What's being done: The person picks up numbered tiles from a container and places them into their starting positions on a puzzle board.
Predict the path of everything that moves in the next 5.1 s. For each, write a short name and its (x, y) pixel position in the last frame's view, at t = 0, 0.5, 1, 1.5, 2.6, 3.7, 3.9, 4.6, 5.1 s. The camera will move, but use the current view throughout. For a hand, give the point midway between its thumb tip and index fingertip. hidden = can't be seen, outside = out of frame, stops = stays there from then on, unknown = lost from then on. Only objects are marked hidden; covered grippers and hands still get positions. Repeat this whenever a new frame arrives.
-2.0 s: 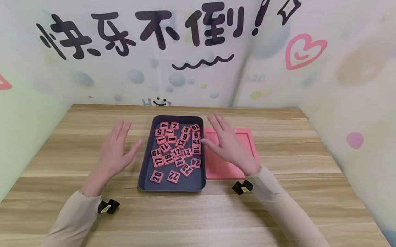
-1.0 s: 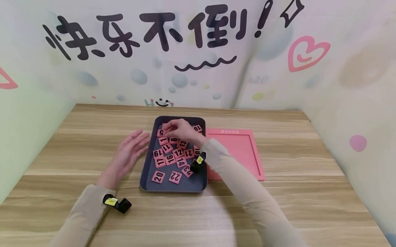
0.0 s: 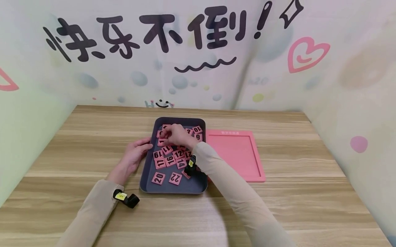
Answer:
pink number 1 tile: (162, 142) (162, 143) (166, 137) (181, 131) (217, 141) (213, 138) (213, 138) hidden hidden
right hand: (162, 141) (161, 143) (165, 138) (181, 131) (215, 142) (215, 142) (215, 139) (181, 123) (175, 126)

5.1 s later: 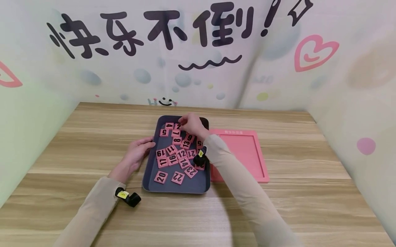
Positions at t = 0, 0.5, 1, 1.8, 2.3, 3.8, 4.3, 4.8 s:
pink number 2 tile: (178, 127) (178, 127) (179, 127) (196, 124) (219, 130) (224, 137) stops
right hand: (178, 125) (178, 127) (179, 127) (194, 124) (216, 130) (225, 135) (200, 122) (187, 124)

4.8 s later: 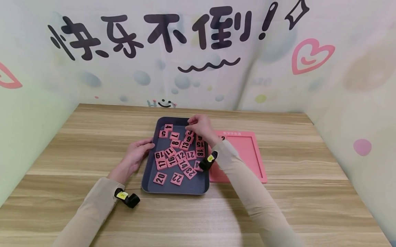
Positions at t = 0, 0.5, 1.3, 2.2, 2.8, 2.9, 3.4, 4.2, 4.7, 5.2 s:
pink number 3 tile: (190, 132) (189, 133) (186, 131) (186, 127) (204, 130) (211, 132) (232, 138) stops
right hand: (186, 125) (187, 129) (183, 130) (184, 127) (203, 131) (209, 133) (230, 139) (232, 140) (212, 125) (182, 122)

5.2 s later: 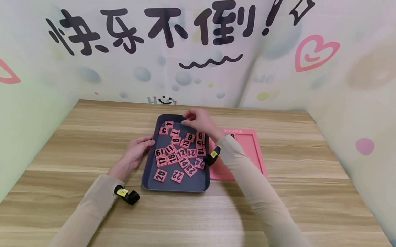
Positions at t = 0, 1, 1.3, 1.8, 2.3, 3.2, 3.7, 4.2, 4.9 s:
pink number 4 tile: (169, 124) (167, 125) (167, 126) (168, 126) (171, 122) (211, 124) (229, 140) (234, 151) (236, 148)
right hand: (182, 120) (167, 125) (166, 125) (167, 126) (170, 122) (210, 125) (229, 140) (234, 152) (235, 149)

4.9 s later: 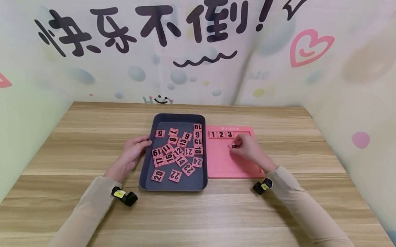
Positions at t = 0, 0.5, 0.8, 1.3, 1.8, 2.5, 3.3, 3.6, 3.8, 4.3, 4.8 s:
pink number 4 tile: (233, 146) (238, 143) (239, 141) (238, 136) stops
right hand: (232, 147) (238, 144) (240, 141) (240, 137) (241, 135) (230, 127) (174, 123) (166, 126) (161, 129) (158, 133) (159, 133)

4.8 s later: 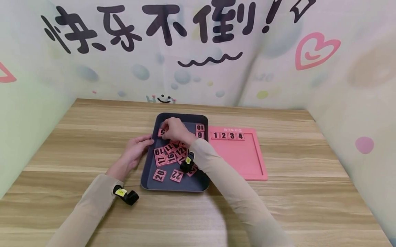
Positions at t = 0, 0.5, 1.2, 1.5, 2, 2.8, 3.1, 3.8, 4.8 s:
pink number 5 tile: (162, 132) (180, 126) (226, 142) (233, 148) (235, 150) (235, 151) (240, 151) (251, 150) (250, 141)
right hand: (161, 133) (180, 128) (226, 143) (232, 150) (233, 151) (233, 153) (237, 153) (249, 151) (251, 141)

